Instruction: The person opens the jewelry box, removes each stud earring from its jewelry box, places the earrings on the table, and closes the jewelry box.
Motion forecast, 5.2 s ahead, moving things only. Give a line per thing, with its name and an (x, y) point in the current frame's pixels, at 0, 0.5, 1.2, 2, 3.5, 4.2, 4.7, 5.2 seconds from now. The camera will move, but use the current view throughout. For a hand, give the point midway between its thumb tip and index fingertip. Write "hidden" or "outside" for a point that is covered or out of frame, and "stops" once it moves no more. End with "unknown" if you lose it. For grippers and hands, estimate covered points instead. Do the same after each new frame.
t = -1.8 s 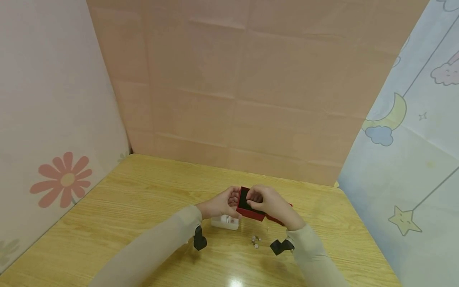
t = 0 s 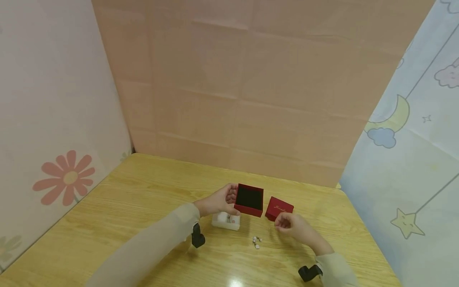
red jewelry box lid with gold lettering: (279, 210) (279, 210) (279, 210) (279, 210) (279, 212) (282, 203) (284, 189) (267, 186)
right hand: (280, 231) (279, 236) (278, 237) (284, 220) (287, 216) (291, 207) (294, 193) (276, 189)

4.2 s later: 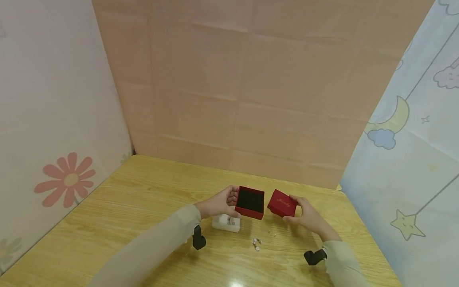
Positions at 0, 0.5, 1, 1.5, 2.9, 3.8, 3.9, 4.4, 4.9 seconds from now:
red jewelry box base with black insert: (250, 203) (251, 203) (251, 204) (250, 213) stops
red jewelry box lid with gold lettering: (283, 204) (284, 190) (268, 186) (253, 195) (252, 198) stops
right hand: (292, 208) (294, 194) (277, 190) (261, 197) (260, 202) stops

